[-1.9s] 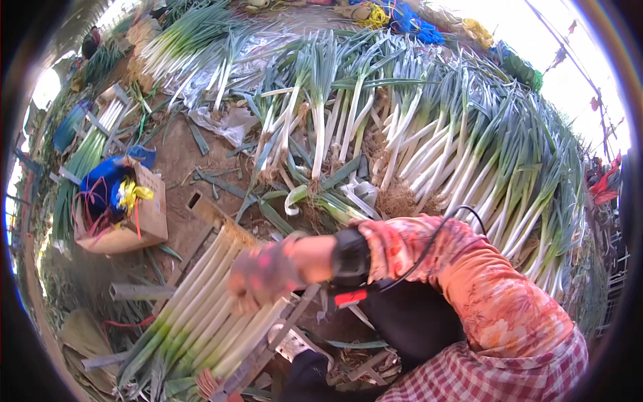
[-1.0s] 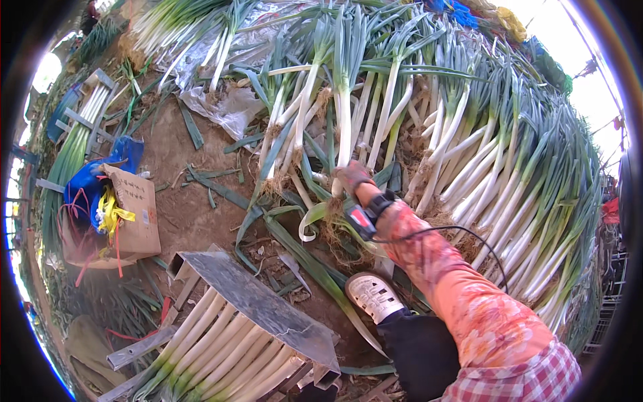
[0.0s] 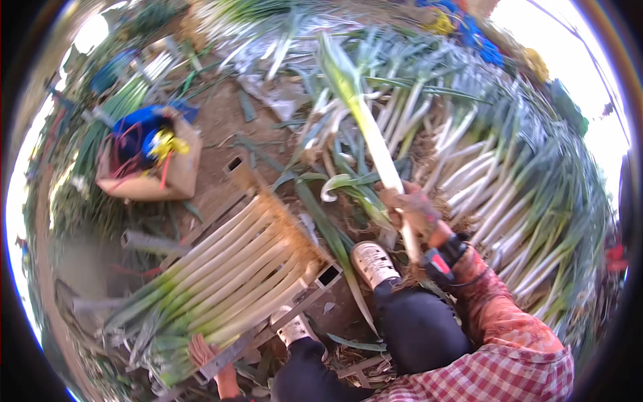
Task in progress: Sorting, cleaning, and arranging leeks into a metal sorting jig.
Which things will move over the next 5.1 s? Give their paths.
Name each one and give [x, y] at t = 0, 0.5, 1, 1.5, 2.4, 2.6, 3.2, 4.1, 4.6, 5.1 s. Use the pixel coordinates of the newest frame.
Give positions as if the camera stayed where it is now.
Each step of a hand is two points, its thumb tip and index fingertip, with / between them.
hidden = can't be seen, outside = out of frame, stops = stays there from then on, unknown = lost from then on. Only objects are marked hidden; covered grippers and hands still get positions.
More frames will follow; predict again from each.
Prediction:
thick leek with green leaves: [372, 136] [113, 233] [214, 320] [228, 310] [240, 305] stops
leek with yellowish neck: [452, 139] [452, 139] [452, 139] [452, 139] [452, 139] [452, 139] [452, 139] [453, 134] [450, 146] [440, 145]
left hand: [213, 349]/[197, 337] [218, 344]/[204, 335] [213, 344]/[193, 338] [209, 327]/[194, 319] [202, 312]/[201, 318] [206, 322]/[201, 321] [206, 330]/[199, 326] [203, 325]/[196, 319] stops
right hand: [381, 193]/[378, 191] [199, 241]/[193, 207] [268, 291]/[254, 282] [310, 259]/[301, 253] [302, 263]/[299, 260] [295, 266]/[292, 262] [274, 275]/[262, 264] [432, 153]/[442, 158] [434, 181]/[430, 177] [437, 176]/[431, 170]

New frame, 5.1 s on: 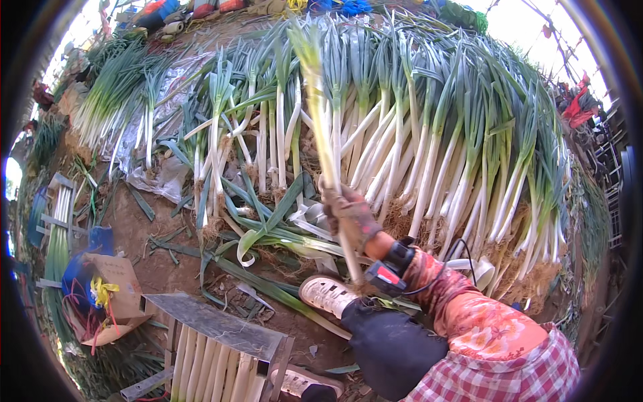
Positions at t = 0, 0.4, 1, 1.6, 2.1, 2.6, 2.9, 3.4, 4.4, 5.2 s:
leek with yellowish neck: [323, 146] [246, 171] stops
leek with green leaves: [337, 126] [333, 127] [318, 191] [151, 335] [228, 395] [230, 390] [231, 384] [231, 384] hidden hidden
long slender leek: hidden hidden hidden hidden hidden hidden hidden [432, 181] [397, 139] [467, 157]
right hand: [329, 195]/[321, 188] [315, 158]/[324, 156] [314, 187]/[312, 188] [91, 364]/[64, 334] outside outside/[217, 399] [223, 365]/[212, 358] [235, 371]/[233, 363] [378, 164]/[388, 162] [432, 180]/[422, 187]

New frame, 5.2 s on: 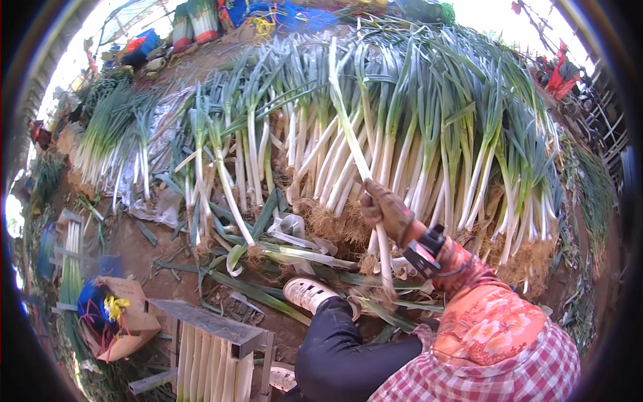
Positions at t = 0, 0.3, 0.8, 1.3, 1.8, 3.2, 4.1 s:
long slender leek: [357, 156] [201, 269] outside outside outside outside outside
left hand: outside [170, 386]/[155, 356] [123, 334]/[137, 334] [119, 368]/[129, 368] [135, 358]/[149, 360] unknown
right hand: [370, 180]/[362, 188] [334, 254]/[311, 254] [202, 351]/[168, 317] [318, 298]/[304, 288] [218, 345]/[193, 335] [208, 338]/[185, 339] [229, 325]/[228, 325]

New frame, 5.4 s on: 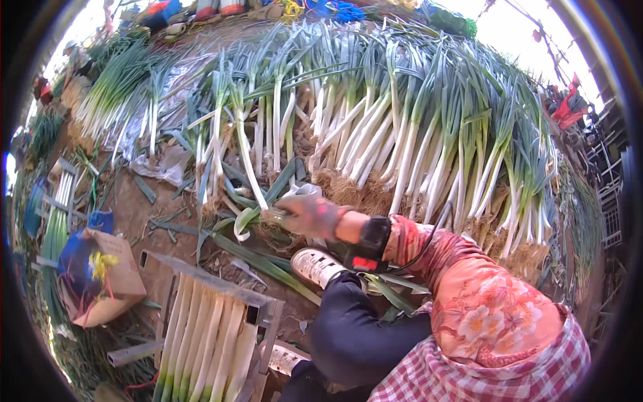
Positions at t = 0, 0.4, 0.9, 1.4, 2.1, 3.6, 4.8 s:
leek with green leaves: [370, 129] [370, 129] [367, 119] [360, 136] [223, 278] [181, 346] [187, 366]
left hand: outside outside outside outside [188, 364]/[157, 329] [181, 386]/[175, 379] [176, 400]/[175, 401]
right hand: [274, 228]/[269, 216] [356, 148]/[362, 144] [337, 139]/[338, 148] [347, 150]/[342, 159] [225, 292]/[222, 271] [221, 341]/[215, 330] [220, 327]/[210, 317]

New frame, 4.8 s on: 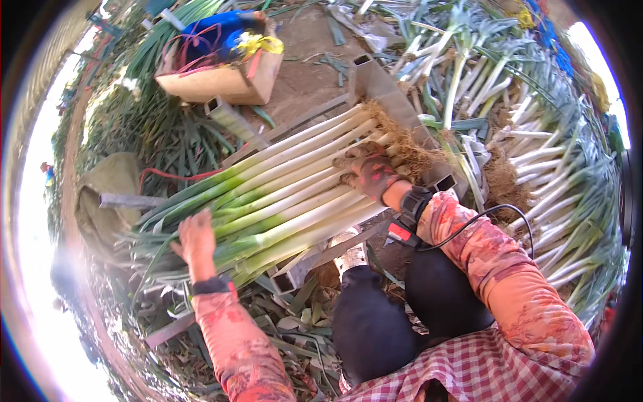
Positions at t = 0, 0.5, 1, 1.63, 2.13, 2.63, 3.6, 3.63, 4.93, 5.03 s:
leek with yellowish neck: [454, 82] [454, 82] [454, 82] [454, 82] [454, 82] [454, 82] [454, 82] [454, 82] [476, 29] [472, 9]
leek with green leaves: [266, 188] [287, 176] [287, 176] hidden hidden hidden hidden hidden hidden hidden
left hand: [209, 213]/[201, 214] [235, 218]/[222, 194] [211, 225]/[199, 211] outside unknown
right hand: [345, 177]/[339, 163] [335, 177]/[330, 163] [332, 172]/[332, 157] [487, 242]/[482, 241] [474, 301]/[471, 295] [488, 283]/[485, 280] [477, 144]/[472, 148] [472, 138]/[469, 140] [494, 116]/[496, 96] [497, 111]/[499, 88]

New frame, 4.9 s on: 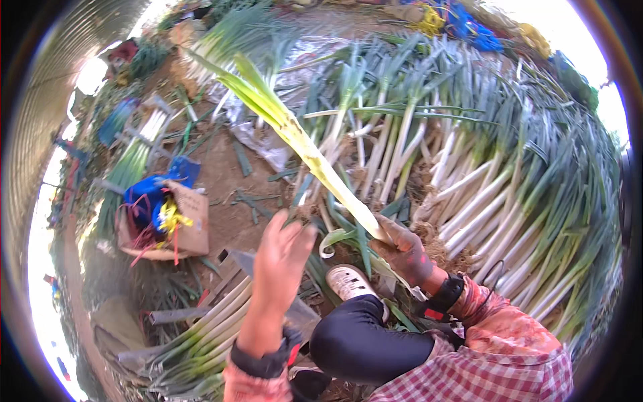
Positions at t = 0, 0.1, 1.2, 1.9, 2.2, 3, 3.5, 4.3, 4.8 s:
leek with yellowish neck: [316, 161] [284, 162] [237, 175] [221, 251] [234, 254] [222, 284] [225, 293] [156, 318] [216, 360]
left hand: [309, 231]/[290, 214] [314, 207]/[293, 198] [260, 236]/[244, 221] [187, 241]/[199, 228] [178, 264]/[194, 236] [136, 277]/[144, 260] [140, 278]/[145, 270] [108, 321]/[111, 312] [191, 366]/[197, 363]
right hand: [375, 244]/[377, 214] [365, 253]/[365, 221] [323, 257]/[323, 224] [307, 254]/[307, 250] [325, 253]/[328, 255] [302, 285]/[295, 280] [325, 275]/[321, 274] [243, 298]/[230, 281] [264, 329]/[261, 319]

